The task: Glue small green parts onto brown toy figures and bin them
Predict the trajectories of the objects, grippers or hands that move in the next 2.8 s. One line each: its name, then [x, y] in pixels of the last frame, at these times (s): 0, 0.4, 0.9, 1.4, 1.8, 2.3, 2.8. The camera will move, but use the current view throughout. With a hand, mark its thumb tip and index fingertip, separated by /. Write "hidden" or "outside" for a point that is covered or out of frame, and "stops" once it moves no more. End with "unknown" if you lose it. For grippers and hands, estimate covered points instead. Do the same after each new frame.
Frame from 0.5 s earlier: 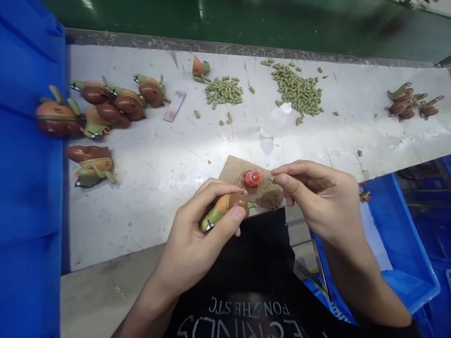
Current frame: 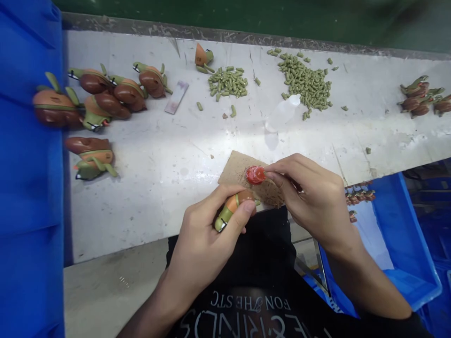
brown and green toy figure: [235, 208] [235, 207] [234, 207] [239, 206] [241, 206] [243, 211] [255, 221]
small green plastic part: [264, 172] [264, 173] [275, 181] [264, 188] [260, 189] [260, 194] [272, 204]
left hand: [253, 199]/[253, 198] [256, 198]/[253, 196] [251, 199]/[251, 193] [256, 201]/[258, 192] [256, 203]/[259, 193] [264, 211]/[263, 193] [268, 217]/[269, 204]
right hand: [273, 171]/[262, 178] [273, 171]/[262, 182] [271, 176]/[276, 179] [262, 183]/[265, 183] [260, 185]/[262, 183] [260, 190]/[259, 193] [272, 201]/[271, 201]

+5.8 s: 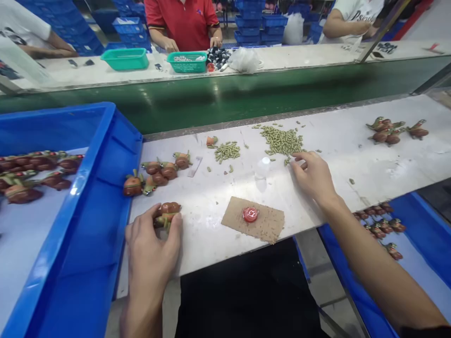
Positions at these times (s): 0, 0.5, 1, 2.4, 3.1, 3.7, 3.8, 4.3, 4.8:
brown and green toy figure: [166, 214] [197, 217] [191, 221] [219, 257] [215, 243] [225, 243] [225, 243] [219, 241] [221, 241]
small green plastic part: hidden hidden hidden [238, 233] [254, 213] [255, 214] [252, 215] [258, 218] [243, 230]
left hand: [173, 214]/[162, 207] [198, 221]/[191, 223] [200, 220]/[197, 211] [243, 236]/[251, 249] [231, 239]/[233, 231] [243, 238]/[243, 237] [243, 238]/[243, 236] [234, 236]/[235, 236] [242, 245]/[241, 238]
right hand: [291, 164]/[288, 158] [287, 162]/[281, 161] [245, 170]/[235, 169] [238, 235]/[235, 229] [263, 214]/[255, 220] [260, 213]/[254, 220] [260, 214]/[253, 222] [259, 217]/[256, 221] [240, 229]/[244, 231]

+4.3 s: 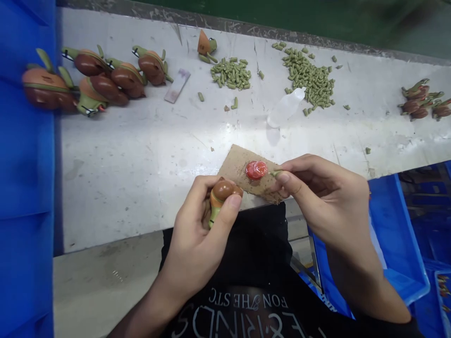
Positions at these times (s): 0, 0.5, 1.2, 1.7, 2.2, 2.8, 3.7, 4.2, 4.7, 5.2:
brown and green toy figure: [223, 198] [228, 200] [234, 202] [234, 207] [243, 196] [245, 195] [239, 177] [234, 183] [244, 210] [237, 206]
small green plastic part: [276, 174] [256, 187] [254, 192] [251, 197] [265, 191] [265, 187] [258, 167] [253, 177] hidden hidden
small green plastic part: hidden hidden hidden hidden hidden hidden hidden hidden [273, 192] [263, 193]
left hand: [237, 192]/[237, 192] [250, 205]/[246, 196] [251, 207]/[252, 198] [248, 213]/[251, 201] [252, 201]/[263, 210] [261, 195]/[262, 205] [250, 166]/[246, 178] [242, 172]/[239, 179] [271, 197]/[280, 207] [258, 194]/[261, 205]
right hand: [276, 172]/[272, 176] [253, 185]/[256, 187] [255, 192]/[252, 195] [257, 196]/[251, 206] [259, 187]/[258, 197] [253, 183]/[261, 197] [300, 115]/[293, 114] [298, 142]/[300, 145] [267, 196]/[275, 193] [262, 190]/[261, 192]

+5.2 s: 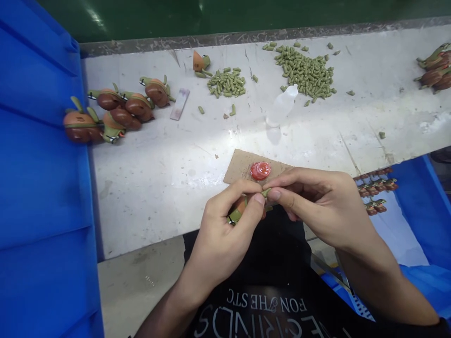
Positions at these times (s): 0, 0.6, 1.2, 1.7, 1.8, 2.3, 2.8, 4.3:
brown and green toy figure: [243, 207] [242, 204] [246, 202] [251, 199] [252, 199] [253, 199] [254, 203] [257, 207]
small green plastic part: hidden [265, 200] [266, 195] [273, 194] [274, 194] hidden hidden hidden
small green plastic part: [266, 193] [267, 169] [272, 167] [270, 178] [268, 178] [266, 180] [267, 186] [274, 190]
left hand: [263, 194]/[267, 205] [257, 194]/[259, 196] [260, 195]/[260, 189] [266, 196]/[265, 185] [266, 197]/[266, 185] [266, 196]/[265, 184] [265, 204]/[268, 185] [270, 211]/[277, 190]
right hand: [265, 190]/[264, 193] [275, 170]/[265, 176] [277, 168]/[270, 175] [269, 174]/[272, 177] [267, 174]/[269, 178] [265, 176]/[265, 179] [266, 182]/[264, 186] [276, 190]/[270, 195]

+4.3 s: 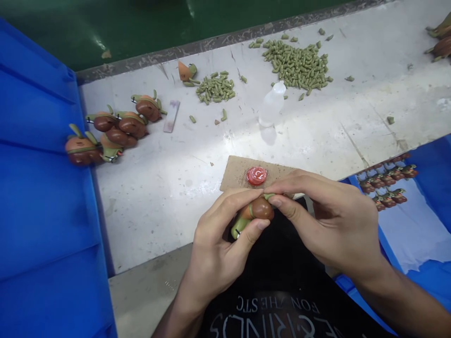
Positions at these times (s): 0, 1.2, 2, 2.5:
brown and green toy figure: [252, 215] [259, 228] [258, 234] [252, 214]
small green plastic part: hidden [283, 230] [276, 219] [272, 211]
small green plastic part: [268, 196] [274, 207] [275, 213] [258, 189]
left hand: [267, 218]/[271, 196] [261, 227]/[269, 213] [273, 236]/[277, 216] [244, 210]/[258, 197]
right hand: [271, 196]/[264, 203] [274, 209]/[285, 230] [273, 217]/[290, 237] [279, 195]/[286, 215]

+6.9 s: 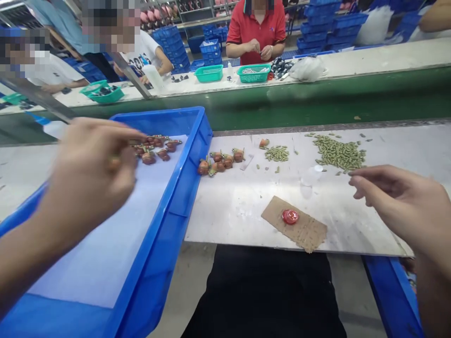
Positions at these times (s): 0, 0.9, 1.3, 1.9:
brown and green toy figure: [114, 164] [235, 173] [240, 170] [273, 192]
left hand: [160, 157]/[175, 148] [240, 181]/[240, 172] [254, 166]/[251, 161] [283, 182]/[266, 186]
right hand: [347, 180]/[344, 182] [254, 168]/[257, 166] [284, 175]/[283, 178] [323, 214]/[325, 213]

